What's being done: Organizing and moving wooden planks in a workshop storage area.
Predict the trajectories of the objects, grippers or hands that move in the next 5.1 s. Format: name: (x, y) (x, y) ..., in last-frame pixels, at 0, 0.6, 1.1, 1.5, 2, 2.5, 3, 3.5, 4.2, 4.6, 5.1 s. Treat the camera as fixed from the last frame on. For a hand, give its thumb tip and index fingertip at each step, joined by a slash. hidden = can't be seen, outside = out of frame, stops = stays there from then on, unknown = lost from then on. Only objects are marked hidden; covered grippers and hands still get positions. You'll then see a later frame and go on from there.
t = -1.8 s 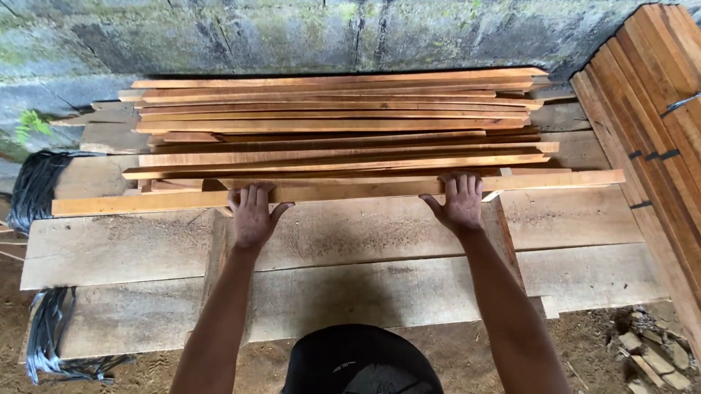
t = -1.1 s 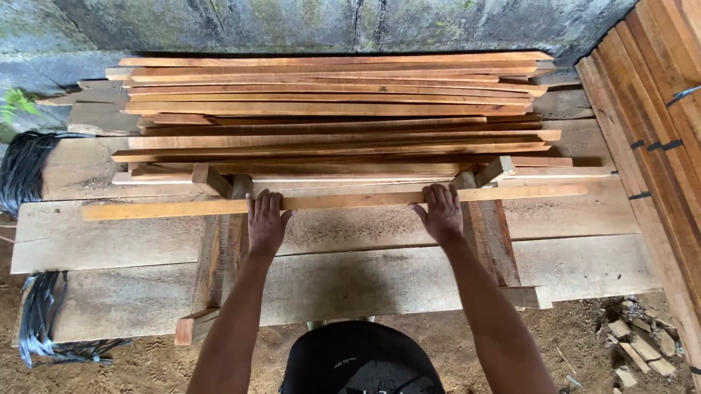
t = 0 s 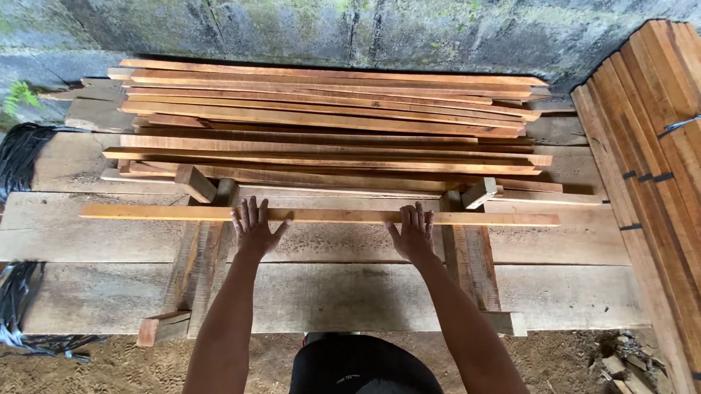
left hand: (290, 219)/(266, 201) (286, 220)/(269, 207) (287, 219)/(269, 208) (285, 218)/(271, 206) (277, 221)/(266, 206) (277, 217)/(265, 206) (275, 219)/(266, 208) (277, 219)/(267, 203) (272, 216)/(266, 195) stops
right hand: (387, 224)/(401, 211) (384, 223)/(400, 210) (381, 218)/(399, 209) (379, 220)/(396, 208) (377, 223)/(393, 207) (374, 221)/(393, 206) (375, 220)/(395, 207) (379, 220)/(391, 205) (378, 216)/(389, 203) (382, 218)/(392, 203) (380, 219)/(385, 203)

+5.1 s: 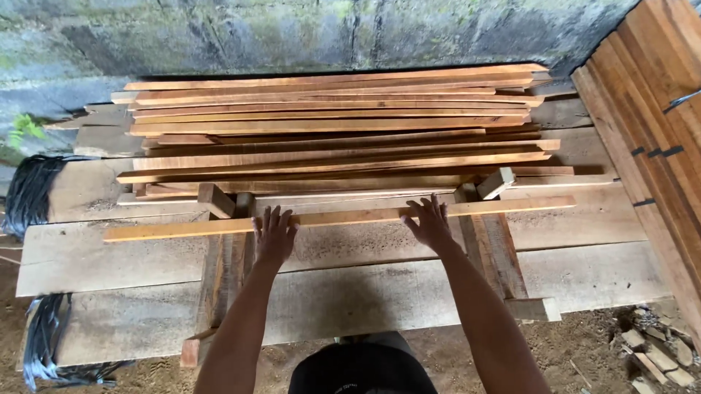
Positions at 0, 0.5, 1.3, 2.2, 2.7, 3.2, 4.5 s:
saw-marked brown wooden plank: (346, 154) (346, 154) (346, 154) (343, 155) (352, 154) (347, 169) (345, 225)
left hand: (297, 225)/(291, 213) (299, 226)/(291, 214) (272, 177)/(273, 175) (280, 176)/(273, 160) (270, 178)/(266, 164) (257, 174)/(255, 169) (279, 238)/(272, 221)
right hand: (404, 219)/(407, 202) (407, 215)/(410, 201) (416, 165)/(419, 160) (405, 166)/(416, 155) (412, 159)/(428, 143) (433, 176)/(442, 160) (417, 230)/(424, 213)

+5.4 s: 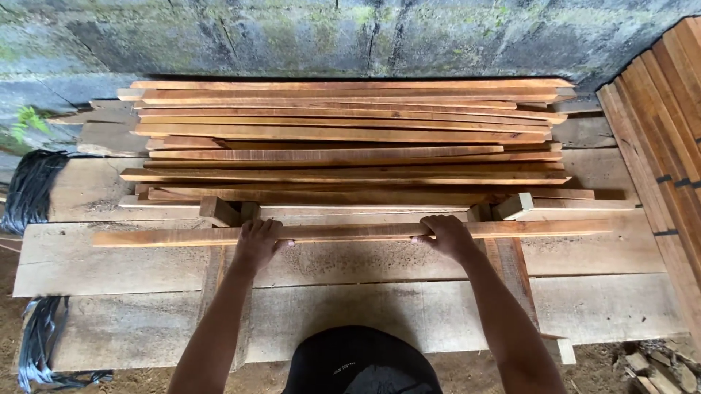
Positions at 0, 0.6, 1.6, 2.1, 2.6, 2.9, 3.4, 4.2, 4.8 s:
yellowish wooden plank: (340, 134) (340, 134) (340, 134) (340, 134) (340, 134) (340, 134) (340, 134) (334, 141) (330, 155)
left hand: (287, 240)/(277, 228) (279, 249)/(277, 233) (311, 232)/(305, 228) (293, 201)/(285, 208) (295, 208)/(286, 191) (296, 207)/(287, 191) (280, 184)/(272, 180) (280, 151)/(274, 132) (268, 157)/(264, 148)
right hand: (420, 240)/(423, 226) (419, 247)/(421, 233) (408, 226)/(416, 225) (411, 200)/(426, 204) (410, 206)/(419, 192) (406, 205)/(421, 193) (414, 179)/(423, 176) (407, 151)/(413, 135) (416, 156)/(422, 147)

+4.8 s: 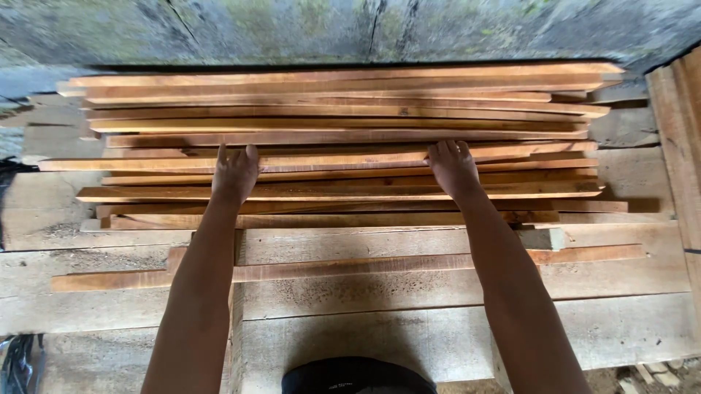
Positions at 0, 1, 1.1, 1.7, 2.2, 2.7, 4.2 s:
yellowish wooden plank: (326, 161) (343, 236) (342, 251) (343, 273) (347, 260) (345, 259) (343, 273)
left hand: (255, 163)/(249, 155) (258, 241)/(245, 228) (275, 259)/(246, 237) (279, 277)/(264, 257) (294, 272)/(279, 252) (290, 272)/(290, 247) (292, 221)/(296, 202)
right hand: (428, 161)/(435, 152) (489, 215)/(497, 214) (474, 241)/(491, 222) (446, 270)/(458, 249) (429, 271)/(443, 255) (439, 271)/(442, 244) (419, 227)/(424, 204)

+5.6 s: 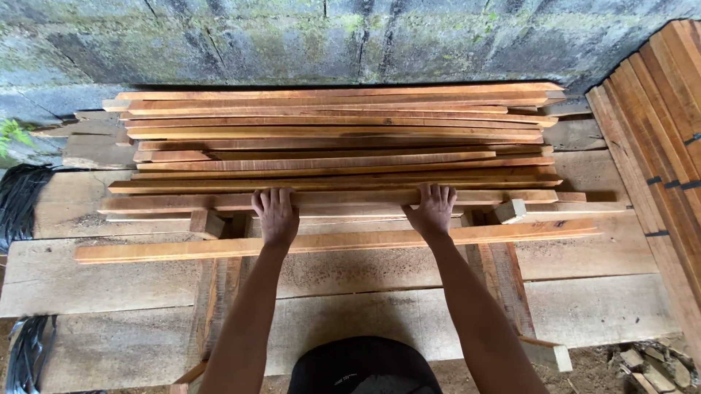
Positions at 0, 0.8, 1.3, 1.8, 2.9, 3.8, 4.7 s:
reddish-brown wooden plank: (333, 199) (313, 230) (332, 244) (349, 262) (346, 260) stops
left hand: (294, 205)/(290, 194) (299, 229)/(300, 229) (277, 249)/(278, 243) (307, 272)/(302, 256) (286, 272)/(281, 255) (278, 273)/(285, 265) (296, 238)/(288, 240)
right hand: (406, 206)/(419, 190) (416, 217)/(442, 192) (411, 238)/(430, 219) (405, 268)/(414, 249) (411, 263)/(420, 247) (418, 259)/(422, 252) (413, 231)/(425, 234)

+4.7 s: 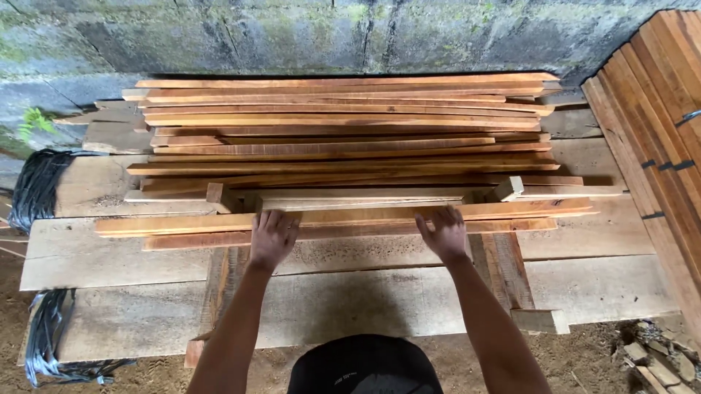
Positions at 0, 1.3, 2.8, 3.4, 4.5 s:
golden-brown wooden plank: (344, 166) (344, 166) (345, 164) (339, 227) (346, 244)
left hand: (300, 221)/(293, 223) (289, 192)/(289, 191) (266, 170)/(258, 161) (282, 234)/(262, 222) (293, 257)/(282, 247)
right hand: (414, 215)/(425, 218) (411, 179)/(415, 177) (440, 174)/(451, 152) (437, 227)/(453, 211) (424, 248)/(430, 241)

